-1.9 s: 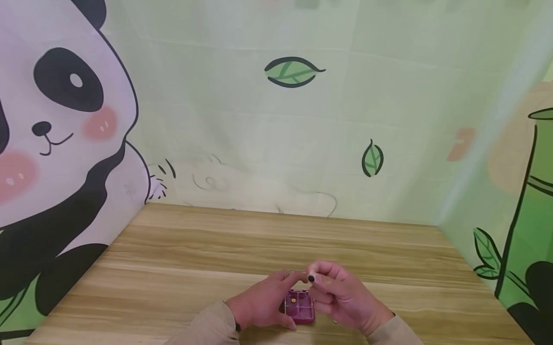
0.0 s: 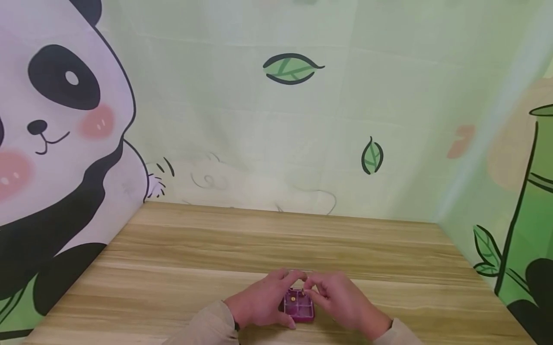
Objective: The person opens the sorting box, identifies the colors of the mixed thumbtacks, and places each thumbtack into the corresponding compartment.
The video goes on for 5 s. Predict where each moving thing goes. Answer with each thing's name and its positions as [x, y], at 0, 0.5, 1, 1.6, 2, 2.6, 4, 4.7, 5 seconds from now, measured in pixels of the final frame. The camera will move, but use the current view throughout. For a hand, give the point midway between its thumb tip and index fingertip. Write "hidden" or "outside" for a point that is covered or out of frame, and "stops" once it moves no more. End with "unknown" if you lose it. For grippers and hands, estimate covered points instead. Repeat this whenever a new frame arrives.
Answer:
right hand: [300, 283] [300, 285] [301, 287] [301, 288] [300, 288] [299, 288] [314, 292] [325, 306] [327, 310]

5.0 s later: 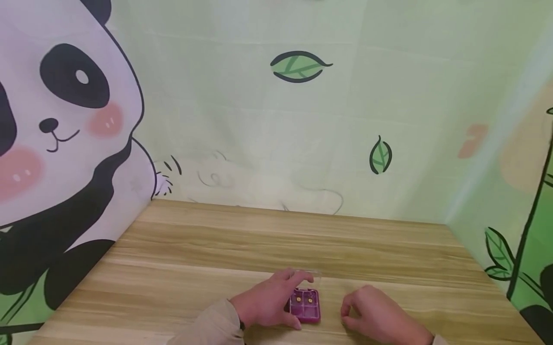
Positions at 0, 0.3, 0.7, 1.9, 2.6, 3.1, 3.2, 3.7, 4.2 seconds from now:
green thumbtack: hidden hidden hidden [327, 295] [323, 288] [322, 280] [322, 280] [324, 276] [325, 272]
right hand: [333, 311] [333, 313] [333, 312] [318, 289] [319, 281] [317, 273] [316, 271] [318, 269] [318, 266]

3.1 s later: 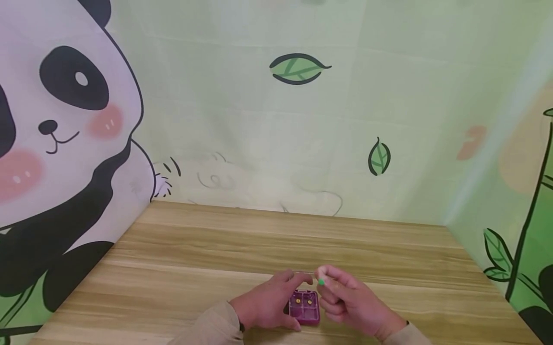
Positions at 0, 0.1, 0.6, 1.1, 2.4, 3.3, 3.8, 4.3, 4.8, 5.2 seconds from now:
green thumbtack: [321, 282] [321, 281] [323, 278] [324, 273] [325, 268] [315, 282] [302, 294] [297, 304] hidden hidden
right hand: [316, 274] [315, 272] [317, 270] [318, 267] [317, 263] [311, 273] [300, 284] [294, 295] [296, 297] [296, 300]

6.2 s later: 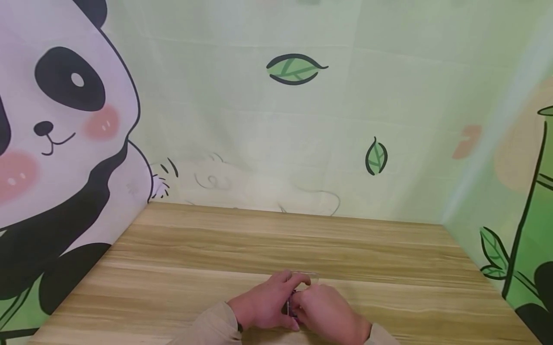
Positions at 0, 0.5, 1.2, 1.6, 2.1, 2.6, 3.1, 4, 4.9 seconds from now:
blue thumbtack: hidden hidden [345, 319] hidden hidden hidden [333, 302] [318, 290] [322, 279]
right hand: [290, 303] [296, 298] [327, 296] [336, 306] [337, 309] [333, 306] [324, 295] [313, 282] [317, 271]

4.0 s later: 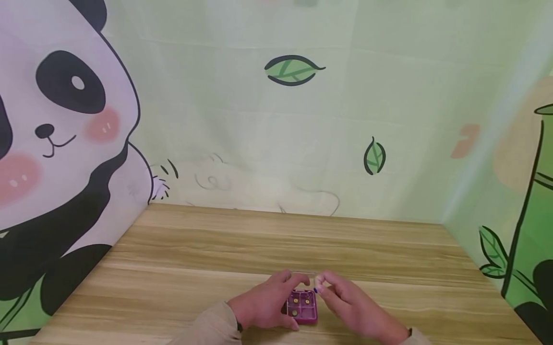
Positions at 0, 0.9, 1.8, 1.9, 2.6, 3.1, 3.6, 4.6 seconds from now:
blue thumbtack: [316, 289] [320, 278] [326, 279] [326, 278] [326, 277] [324, 278] [326, 281] [314, 296]
right hand: [311, 282] [315, 271] [319, 271] [319, 270] [318, 269] [318, 272] [318, 273] [308, 287]

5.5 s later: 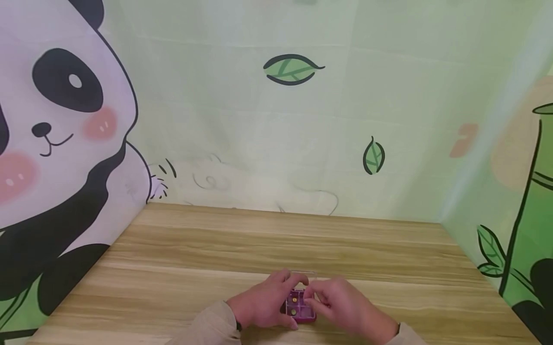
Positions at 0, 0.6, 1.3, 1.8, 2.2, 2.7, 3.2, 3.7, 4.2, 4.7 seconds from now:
right hand: [299, 293] [301, 298] [301, 300] [300, 293] [303, 269] stops

